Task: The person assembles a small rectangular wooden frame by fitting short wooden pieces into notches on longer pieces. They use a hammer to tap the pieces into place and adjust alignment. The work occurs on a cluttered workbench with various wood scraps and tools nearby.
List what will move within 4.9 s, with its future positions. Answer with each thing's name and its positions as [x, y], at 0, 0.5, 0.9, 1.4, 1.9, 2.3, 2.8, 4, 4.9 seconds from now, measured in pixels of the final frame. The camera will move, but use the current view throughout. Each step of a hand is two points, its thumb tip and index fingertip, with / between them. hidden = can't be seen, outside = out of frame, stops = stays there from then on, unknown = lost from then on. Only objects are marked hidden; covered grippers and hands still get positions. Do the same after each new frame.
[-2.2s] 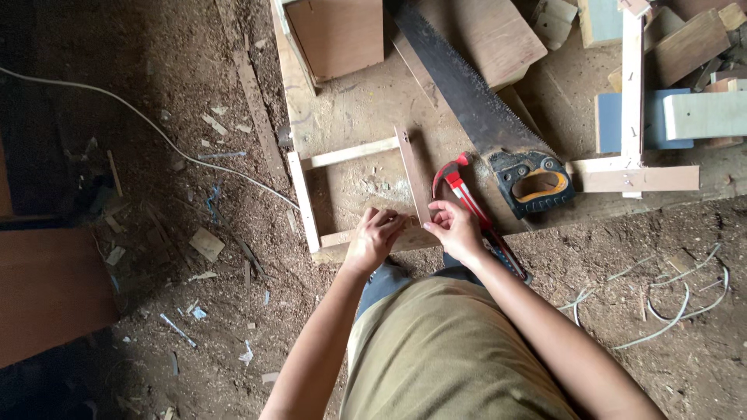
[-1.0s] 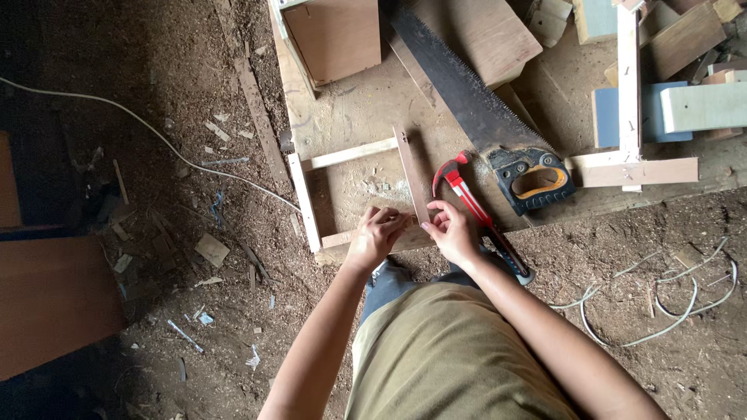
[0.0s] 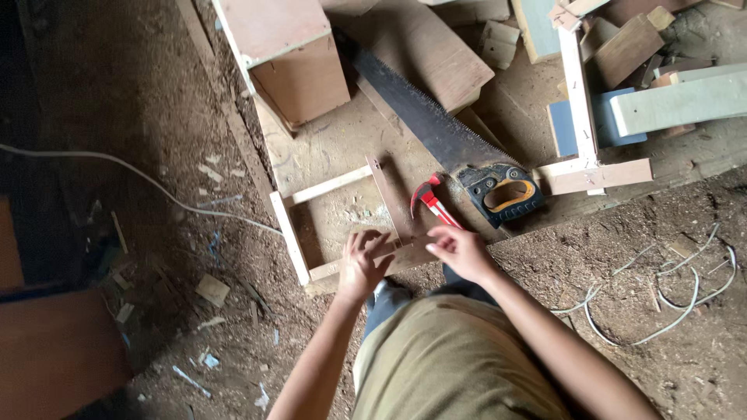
left hand: [390, 255]/[388, 234] [476, 265]/[482, 245] [614, 247]/[641, 216] [704, 124]/[720, 100] [647, 94]/[648, 69] [634, 63]/[628, 68] [643, 71]/[644, 62] [606, 96]/[605, 92] [673, 104]/[666, 105]
right hand: [429, 248]/[428, 236] [474, 263]/[475, 248] [595, 241]/[599, 220] [692, 118]/[704, 101] [686, 90]/[695, 78] [689, 88]/[692, 82] [694, 88]/[701, 80] [690, 91]/[693, 85] [715, 76]/[720, 73]

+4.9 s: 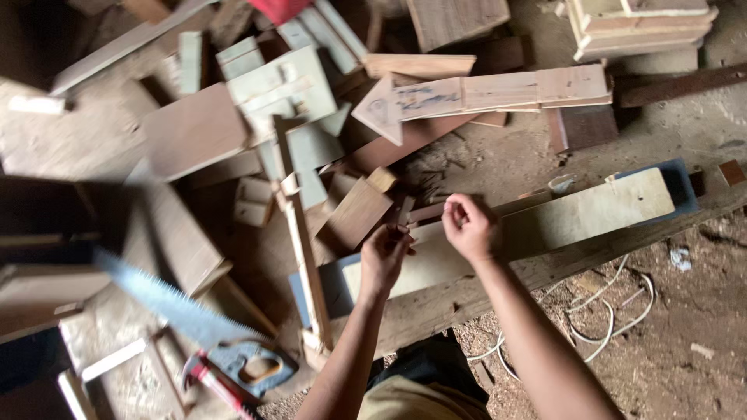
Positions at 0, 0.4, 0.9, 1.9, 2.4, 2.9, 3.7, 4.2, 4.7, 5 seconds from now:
red claw hammer: [222, 388] [222, 388] [222, 388] [259, 377] [275, 380] [260, 395] [256, 396] [240, 352] [236, 347] [236, 347]
small rectangular wooden frame: [123, 385] [123, 385] [123, 385] [142, 393] [167, 374] [165, 375] [168, 370] [159, 375] [160, 378] [164, 370]
left hand: [409, 234]/[409, 231] [339, 340]/[337, 337] [241, 394]/[239, 389] [195, 380]/[195, 377] [206, 364]/[207, 362] [204, 367]/[206, 365] [198, 364]/[199, 362] [202, 377]/[203, 376] stops
right hand: [447, 197]/[447, 197] [336, 318]/[334, 316] outside/[249, 413] [270, 397]/[279, 391] [288, 394]/[292, 369] [274, 409]/[279, 389] [271, 406]/[276, 390] [260, 364]/[255, 343] [238, 371]/[240, 358] [236, 377]/[236, 357]

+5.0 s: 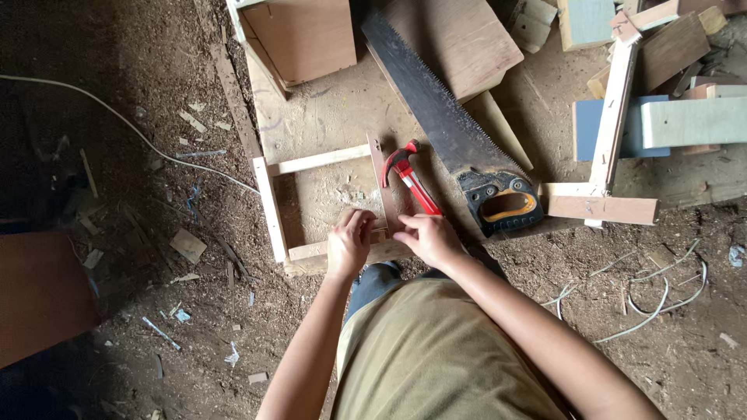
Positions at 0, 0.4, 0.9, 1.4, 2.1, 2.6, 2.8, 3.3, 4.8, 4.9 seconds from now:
left hand: [371, 220]/[371, 217] [374, 220]/[373, 217] [376, 222]/[376, 218] [377, 221]/[378, 218] [375, 221]/[376, 218] [392, 229]/[392, 223] [395, 231]/[394, 223] [392, 229]/[394, 224] [390, 233]/[396, 231] [390, 232]/[397, 231]
right hand: [397, 235]/[400, 215] [401, 235]/[401, 215] [396, 237]/[400, 220] [397, 235]/[400, 219] [396, 236]/[399, 218] [396, 236]/[398, 224] [398, 236]/[399, 220] [407, 237]/[399, 220] [431, 210]/[433, 184] [438, 217]/[440, 196]

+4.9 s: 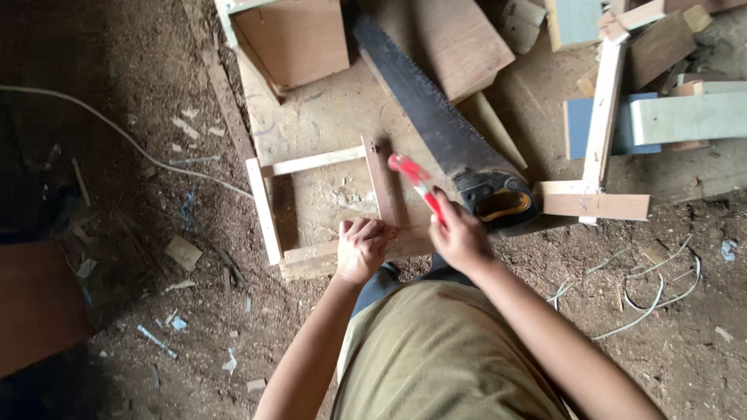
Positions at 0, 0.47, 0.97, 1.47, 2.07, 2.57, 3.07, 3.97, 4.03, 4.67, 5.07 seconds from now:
red claw hammer: [430, 198] [449, 249] [441, 251] [448, 248] [444, 247] [444, 246] [445, 247] [443, 250] [444, 250] [438, 252] [446, 260]
right hand: [435, 217]/[436, 197] [458, 267]/[461, 250] [454, 271]/[454, 250] [454, 266]/[455, 252] [455, 266]/[458, 249] [456, 266]/[457, 248] [456, 265]/[456, 248] [456, 268]/[456, 251] stops

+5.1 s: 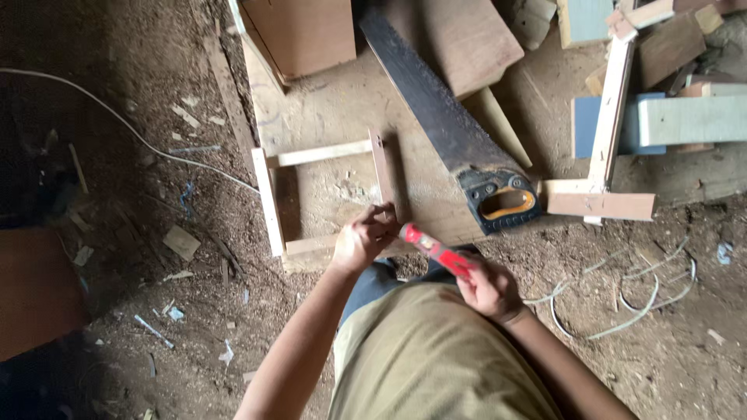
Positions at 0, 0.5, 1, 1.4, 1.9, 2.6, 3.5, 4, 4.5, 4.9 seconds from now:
red claw hammer: [446, 257] [448, 251] [450, 245] [458, 242] [446, 245] [435, 255] [445, 256] [455, 242] [469, 256] [481, 251]
right hand: [458, 268]/[457, 249] [461, 263]/[459, 247] [464, 265]/[465, 250] [468, 266]/[471, 257] [461, 265]/[462, 248] [456, 268]/[456, 251] [456, 268]/[454, 252] [464, 264]/[465, 253] [466, 270]/[466, 264] [466, 267]/[468, 257]

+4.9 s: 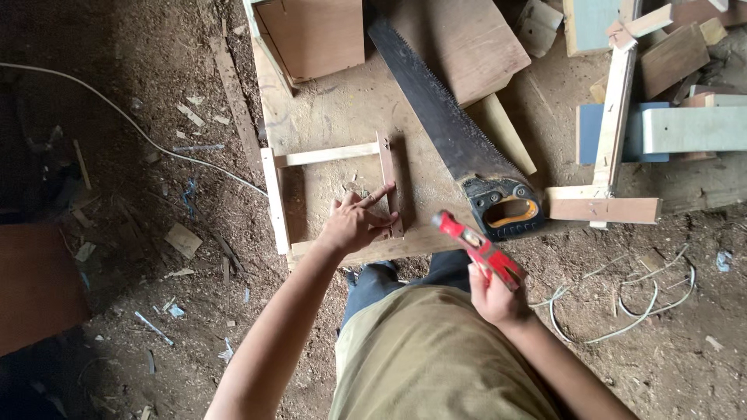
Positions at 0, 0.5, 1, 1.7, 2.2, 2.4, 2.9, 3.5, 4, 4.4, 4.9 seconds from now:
red claw hammer: [484, 252] [454, 251] [444, 251] [455, 229] [445, 224] [442, 225] [441, 227] [437, 237] stops
left hand: [387, 234]/[397, 223] [388, 233]/[396, 223] [388, 233]/[396, 224] [382, 244]/[384, 216] [363, 232]/[379, 231] [365, 236]/[377, 230] [426, 256]/[435, 238] [667, 258]/[694, 246] [698, 131]/[706, 117] [680, 128]/[679, 110] [690, 122]/[692, 102]
right hand: [468, 268]/[469, 258] [448, 261]/[449, 256] [451, 257]/[456, 254] [459, 243]/[465, 227] [451, 237]/[458, 220] [448, 241]/[455, 222] [456, 259]/[456, 228] [643, 247]/[659, 232] [714, 123]/[715, 120] [640, 89]/[637, 88] [631, 102]/[620, 103]

